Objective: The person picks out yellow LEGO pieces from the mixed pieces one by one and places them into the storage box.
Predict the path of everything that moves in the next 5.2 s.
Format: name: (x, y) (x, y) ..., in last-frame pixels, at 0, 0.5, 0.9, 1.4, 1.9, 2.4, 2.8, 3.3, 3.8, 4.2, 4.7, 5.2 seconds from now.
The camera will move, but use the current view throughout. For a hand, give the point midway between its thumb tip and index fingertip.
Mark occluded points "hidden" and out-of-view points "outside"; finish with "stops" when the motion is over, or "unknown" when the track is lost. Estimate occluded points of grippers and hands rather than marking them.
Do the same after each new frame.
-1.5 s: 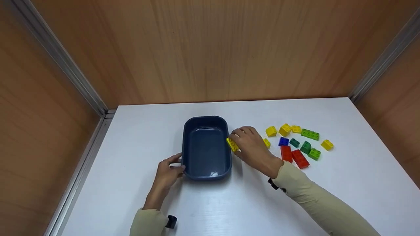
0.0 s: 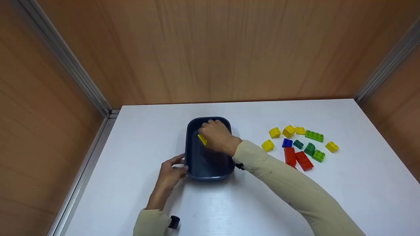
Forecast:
right hand: (199, 139) (198, 137) (197, 137) (198, 139) (201, 140) (200, 142) (201, 137) (207, 136) (220, 134) (239, 135) (260, 141) (266, 146)

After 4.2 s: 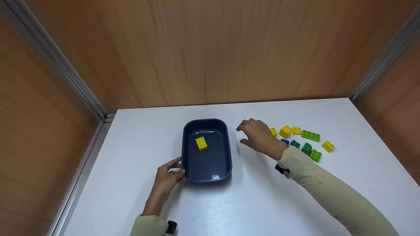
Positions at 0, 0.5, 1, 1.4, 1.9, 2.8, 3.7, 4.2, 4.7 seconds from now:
yellow square LEGO brick: (265, 146) (265, 146) (265, 146) (265, 147) (264, 147) (264, 146) (253, 137) (243, 136) (231, 136)
right hand: (235, 136) (256, 142) (263, 147) (262, 148) (263, 147) (261, 144) (250, 137) (240, 135) (228, 135)

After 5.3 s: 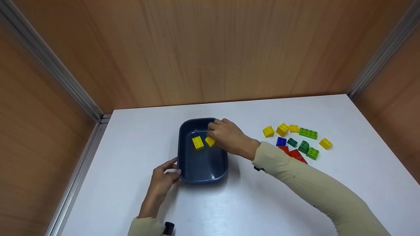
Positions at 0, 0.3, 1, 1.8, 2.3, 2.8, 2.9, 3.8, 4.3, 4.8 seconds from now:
yellow square LEGO brick: (210, 141) (200, 145) (193, 152) (193, 157) stops
right hand: (207, 139) (197, 143) (190, 149) (190, 152) (190, 155) (192, 152) (193, 151) (211, 142) (227, 136) (243, 132)

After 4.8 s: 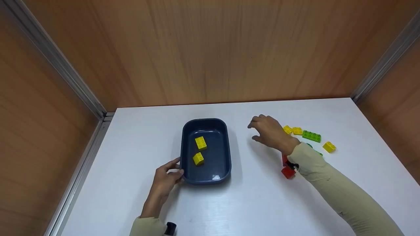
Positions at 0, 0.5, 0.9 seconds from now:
right hand: (247, 133) (259, 133) (265, 133)

